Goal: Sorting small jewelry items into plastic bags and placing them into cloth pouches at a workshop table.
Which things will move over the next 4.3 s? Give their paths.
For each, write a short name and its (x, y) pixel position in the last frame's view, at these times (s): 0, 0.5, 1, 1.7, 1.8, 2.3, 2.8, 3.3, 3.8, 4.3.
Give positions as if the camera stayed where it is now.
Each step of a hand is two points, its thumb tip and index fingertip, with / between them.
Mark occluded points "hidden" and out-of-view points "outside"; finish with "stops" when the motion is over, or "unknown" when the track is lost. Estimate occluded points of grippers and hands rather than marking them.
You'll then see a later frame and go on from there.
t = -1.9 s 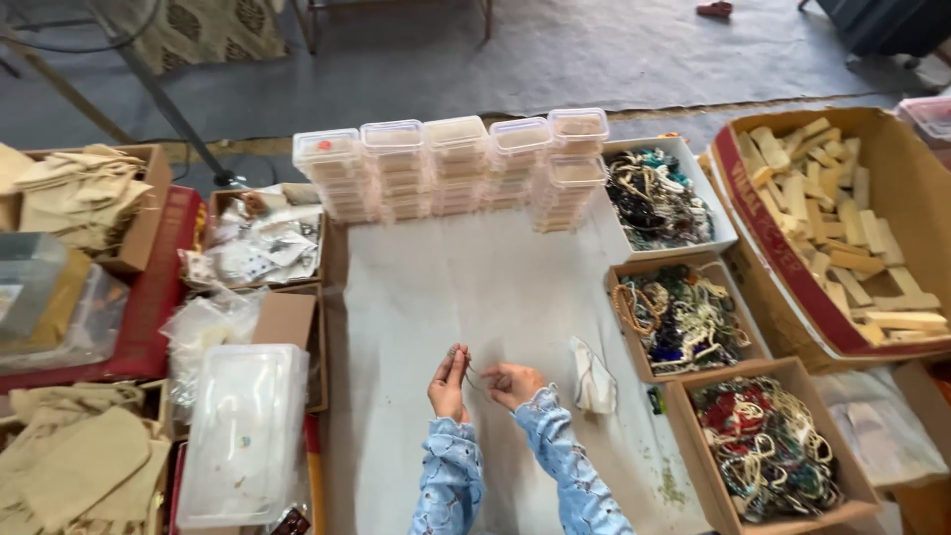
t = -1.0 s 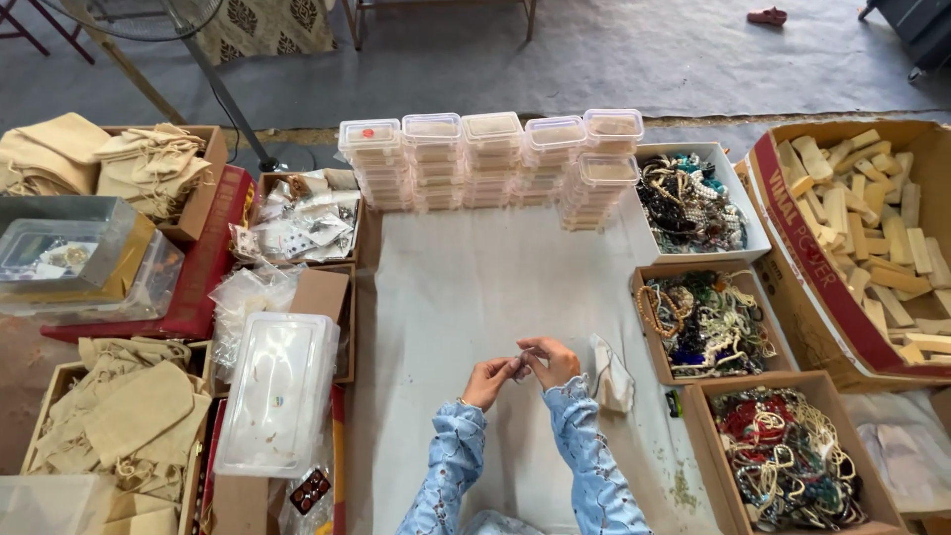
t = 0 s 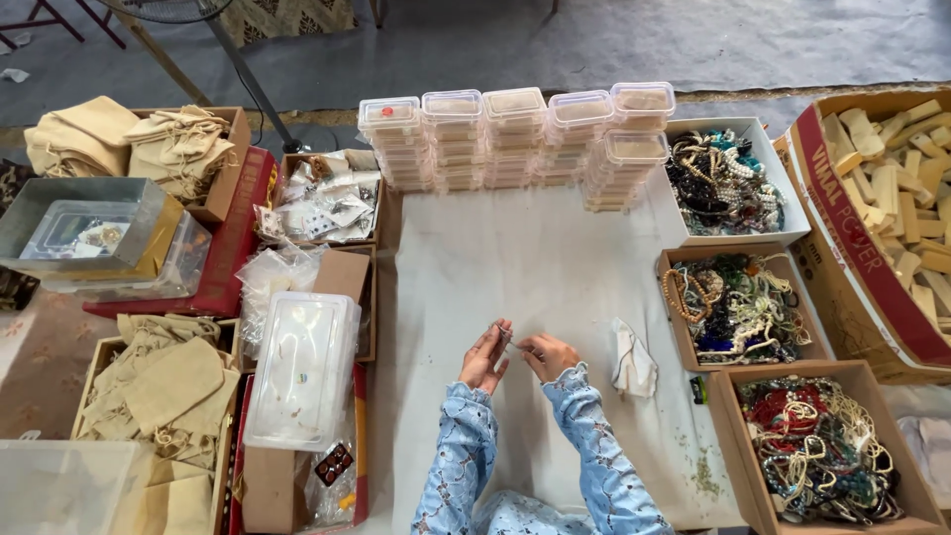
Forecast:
left hand: (492, 328)/(501, 322) (498, 331)/(505, 322) (503, 334)/(510, 329) (523, 347)/(522, 341) (522, 345)/(521, 342) (513, 338)/(520, 341) (520, 346)/(520, 340) (518, 341)/(516, 343) stops
right hand: (520, 355)/(520, 345) (521, 356)/(520, 345) (528, 347)/(520, 351) (531, 339)/(530, 333) (530, 340)/(529, 333) (524, 338)/(522, 328) stops

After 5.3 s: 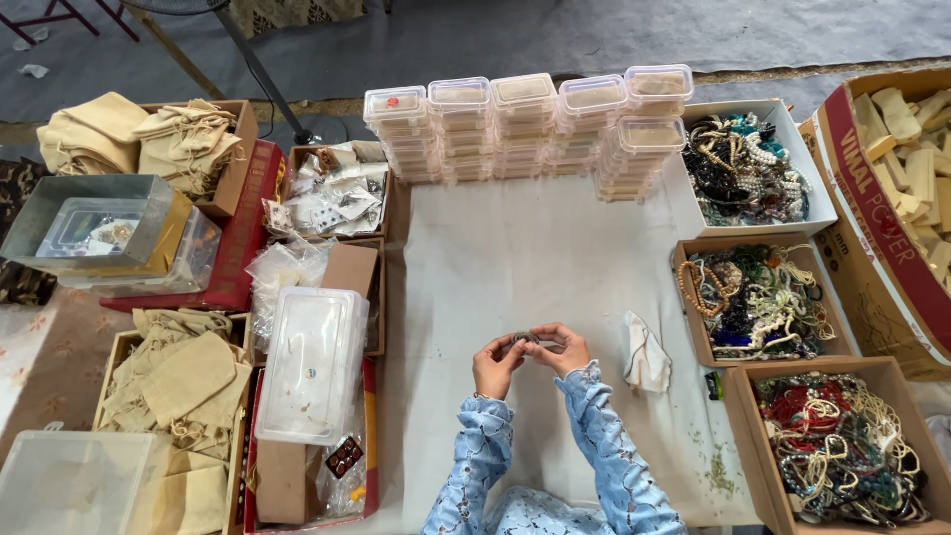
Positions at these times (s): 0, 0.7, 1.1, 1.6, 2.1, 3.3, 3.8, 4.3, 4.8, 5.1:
left hand: (521, 342)/(518, 334) (523, 345)/(521, 340) (527, 340)/(525, 337) (525, 344)/(520, 331) (521, 348)/(518, 341) (406, 464)/(397, 450) (358, 438)/(359, 418) (316, 431)/(300, 410) (296, 424)/(277, 402) (302, 424)/(267, 402)
right hand: (531, 344)/(535, 330) (534, 351)/(534, 340) (537, 345)/(537, 336) (543, 339)/(543, 330) (541, 344)/(543, 335) (557, 334)/(556, 326) (560, 331)/(558, 327) stops

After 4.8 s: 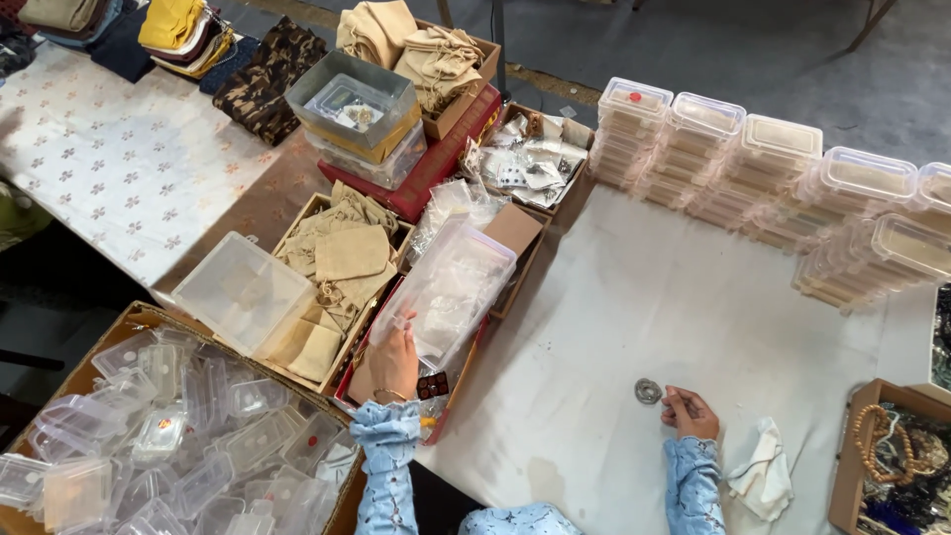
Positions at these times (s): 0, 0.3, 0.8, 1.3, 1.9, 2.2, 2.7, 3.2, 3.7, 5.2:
small clear plastic bag: hidden hidden hidden (450, 327) (482, 385) (494, 382) (488, 367) (556, 414) (623, 399) (638, 397)
left hand: (411, 331)/(407, 306) (412, 334)/(397, 301) (427, 330)/(409, 314) (432, 328)/(432, 336) (477, 378)/(470, 344) (487, 375)/(457, 325) (483, 361)/(441, 324) (550, 405)/(552, 376) (605, 386)/(617, 386) (612, 388)/(611, 386)
right hand: (671, 388)/(669, 385) (670, 387)/(668, 384) (671, 388)/(670, 385) (669, 388)/(668, 385) (670, 387)/(668, 384) (668, 387)/(666, 384) (668, 387)/(666, 385) (674, 388)/(672, 386) (656, 407)/(654, 395) (665, 408)/(667, 406)

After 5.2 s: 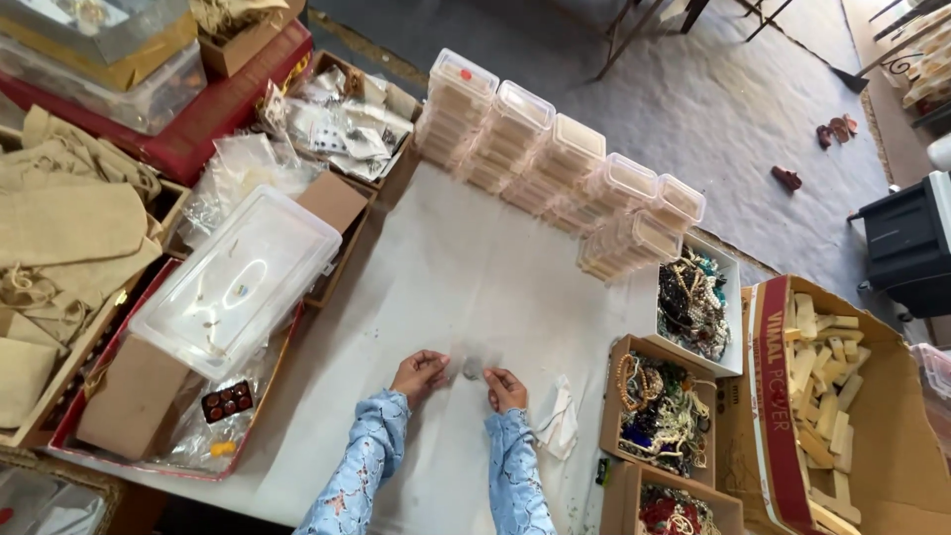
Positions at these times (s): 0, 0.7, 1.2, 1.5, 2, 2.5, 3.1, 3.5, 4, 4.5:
left hand: (445, 359)/(443, 357) (474, 373)/(462, 366) (463, 363)/(460, 364) (457, 364)/(455, 361) (462, 372)/(457, 364) (465, 376)/(458, 374) (463, 375)/(459, 378) (468, 375)/(461, 377) (469, 407)/(471, 352) (472, 403)/(477, 351)
right hand: (486, 372)/(487, 369) (475, 377)/(476, 374) (478, 369)/(481, 370) (490, 366)/(493, 367) (472, 378)/(477, 368) (471, 381)/(472, 379) (482, 383)/(482, 372) (485, 378)/(485, 371) (475, 387)/(473, 380) (472, 384)/(470, 381)

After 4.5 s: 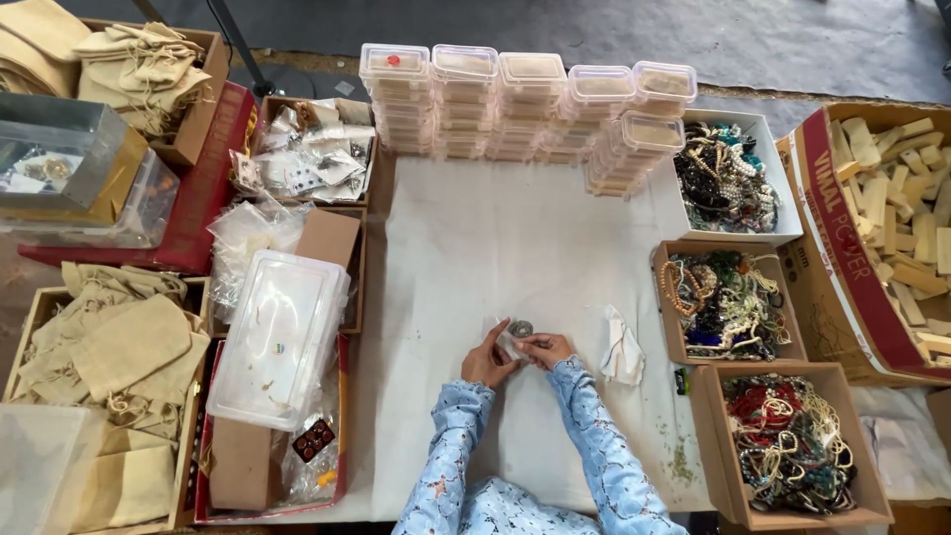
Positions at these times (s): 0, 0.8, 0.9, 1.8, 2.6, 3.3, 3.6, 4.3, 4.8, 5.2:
thin silver-grey beaded necklace: (520, 330) (520, 330) (520, 330) (519, 334) (545, 355) (546, 346) (520, 347) stops
right hand: (519, 346)/(517, 343) (518, 345)/(519, 347) (518, 345)/(520, 347) (524, 349)/(511, 327) (541, 356)/(539, 345) (537, 346)/(538, 332) (516, 354)/(520, 333) (526, 357)/(529, 347) stops

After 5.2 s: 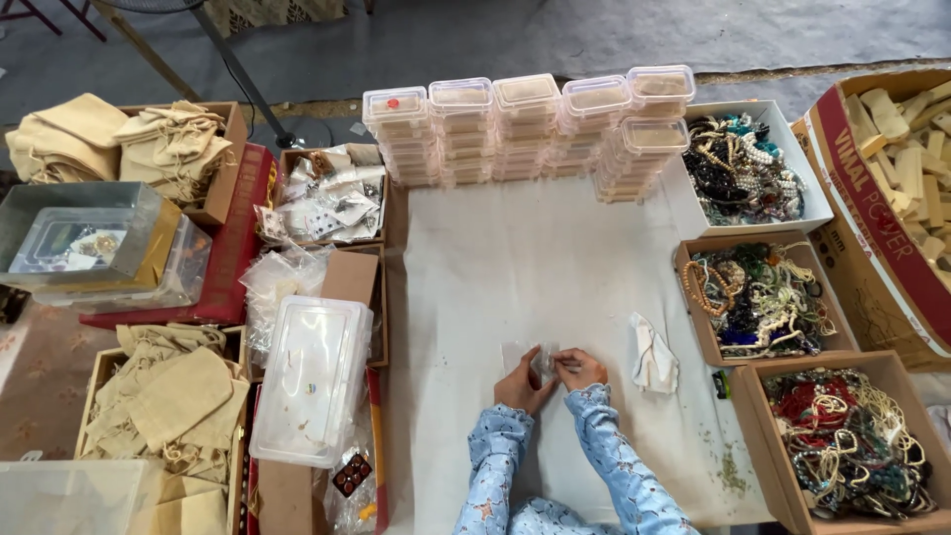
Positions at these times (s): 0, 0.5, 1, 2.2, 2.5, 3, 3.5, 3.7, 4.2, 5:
thin silver-grey beaded necklace: (544, 364) (543, 362) (544, 364) (541, 364) (541, 367) (539, 361) (540, 360) (536, 358) (538, 324) (545, 352)
small clear plastic bag: (529, 360) (528, 357) (528, 358) (527, 357) (529, 357) (525, 353) (530, 354) (530, 356) (535, 325) (540, 347)
left hand: (557, 380)/(536, 343) (556, 380)/(538, 344) (557, 380)/(538, 346) (553, 378)/(541, 348) (550, 376)/(542, 348) (549, 376)/(538, 348) (549, 384)/(528, 349) (528, 422)/(515, 393) (514, 420)/(500, 400) (540, 364)/(538, 355)
right hand: (557, 362)/(557, 354) (553, 361)/(552, 353) (551, 359)/(556, 354) (545, 369)/(547, 355) (544, 370)/(545, 359) (543, 368)/(549, 355) (544, 367)/(548, 351) (547, 365)/(549, 356) (551, 334)/(554, 327) (556, 356)/(553, 348)

